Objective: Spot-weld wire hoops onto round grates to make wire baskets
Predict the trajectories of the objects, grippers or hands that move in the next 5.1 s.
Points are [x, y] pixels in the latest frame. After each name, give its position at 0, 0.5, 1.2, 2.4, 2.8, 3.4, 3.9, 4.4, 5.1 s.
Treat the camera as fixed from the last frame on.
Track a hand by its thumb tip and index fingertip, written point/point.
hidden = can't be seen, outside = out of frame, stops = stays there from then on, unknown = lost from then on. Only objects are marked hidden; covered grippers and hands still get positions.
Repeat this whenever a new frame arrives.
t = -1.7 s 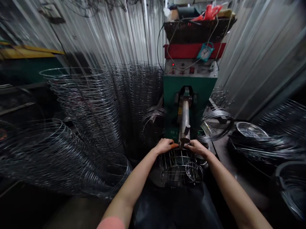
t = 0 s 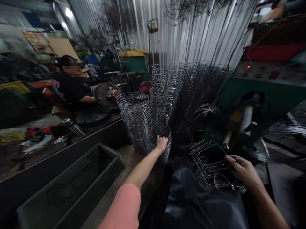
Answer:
round wire grate with bent ends: [214, 164] [208, 167] [209, 192] [209, 192] [209, 192] [209, 192] [209, 193] stops
plain wire hoop: hidden hidden hidden [287, 164] [255, 176] [216, 192] [211, 192] stops
wire hoop with two crossbars: hidden hidden hidden [203, 125] [194, 137] hidden hidden hidden hidden
left hand: [165, 139]/[167, 141] [174, 148]/[174, 145] [199, 172]/[197, 164] [202, 116]/[200, 116] [196, 125]/[194, 119] unknown
right hand: [226, 157]/[224, 159] [225, 168]/[224, 170] outside [292, 180]/[287, 180] unknown

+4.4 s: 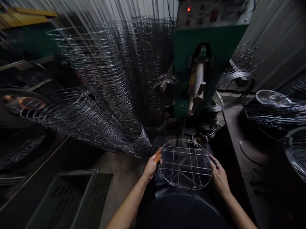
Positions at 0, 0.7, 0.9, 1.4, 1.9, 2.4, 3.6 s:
wire hoop with two crossbars: hidden hidden hidden hidden hidden [149, 134] [188, 158]
left hand: [162, 153]/[162, 148] [163, 154]/[163, 146] [162, 155]/[163, 146] [167, 177]/[160, 147] [161, 168]/[153, 144] [116, 136]/[117, 131] [162, 148]/[161, 141]
right hand: [210, 159]/[208, 153] [208, 158]/[206, 153] [208, 159]/[206, 153] [209, 165]/[207, 156] [210, 166]/[209, 157] [213, 153]/[212, 143] [215, 162]/[212, 158]

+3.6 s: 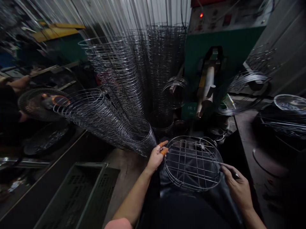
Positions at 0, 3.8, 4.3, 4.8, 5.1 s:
left hand: [169, 149]/[167, 141] [164, 152]/[166, 149] [169, 152]/[169, 146] unknown
right hand: [223, 167]/[219, 163] [213, 151]/[209, 151] [219, 167]/[218, 161] [217, 166]/[214, 162] [217, 168]/[214, 163]

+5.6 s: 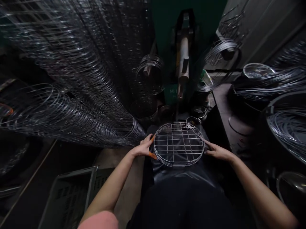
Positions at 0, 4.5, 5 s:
right hand: [203, 151]/[198, 139] [204, 137]/[201, 136] [204, 137]/[201, 136]

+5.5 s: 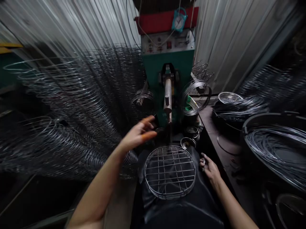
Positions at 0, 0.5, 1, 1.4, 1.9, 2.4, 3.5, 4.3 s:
round wire grate with bent ends: [170, 172] [173, 172] [168, 178] [157, 189] [152, 207] [142, 226] [165, 138] [165, 132]
wire hoop with two crossbars: [170, 170] [173, 170] [169, 177] [157, 187] [152, 201] [143, 214] [165, 136] [165, 129]
left hand: [158, 138]/[158, 128] [180, 151]/[178, 150] [173, 159]/[173, 156] [162, 169]/[164, 155] [151, 194]/[157, 163] [146, 200]/[153, 161] [166, 146]/[164, 127] [167, 140]/[162, 122]
right hand: [203, 154]/[202, 154] [206, 156]/[205, 155] [197, 160]/[196, 160] [187, 193]/[188, 196] [184, 202]/[184, 199] [207, 189]/[204, 185] [171, 143]/[168, 140] [169, 135]/[169, 136]

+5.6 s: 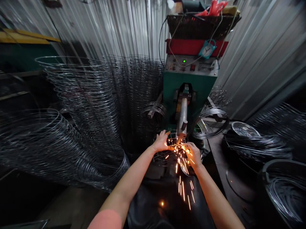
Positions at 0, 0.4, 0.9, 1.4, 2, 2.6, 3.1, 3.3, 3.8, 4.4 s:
round wire grate with bent ends: [175, 150] [173, 149] [171, 147] [171, 145] [169, 170] [175, 168] [177, 160] [178, 160] [174, 153] [172, 146]
wire hoop with two crossbars: [175, 147] [173, 145] [171, 144] [171, 142] [169, 166] [176, 164] [177, 157] [178, 156] [174, 150] [173, 144]
left hand: [173, 150]/[171, 132] [173, 151]/[171, 132] [170, 154]/[168, 130] [162, 156]/[156, 135] [162, 177]/[162, 154] [169, 177]/[170, 156] [170, 168]/[173, 149] [172, 165]/[174, 146] [173, 158]/[173, 141] [173, 149]/[171, 134]
right hand: [185, 145]/[184, 144] [201, 182]/[199, 180] [212, 193]/[211, 190] [199, 208]/[197, 203] [177, 186]/[172, 186] [178, 176]/[173, 172] [179, 165]/[174, 164] [179, 161]/[175, 161] [180, 155]/[176, 152] [201, 185]/[198, 183]

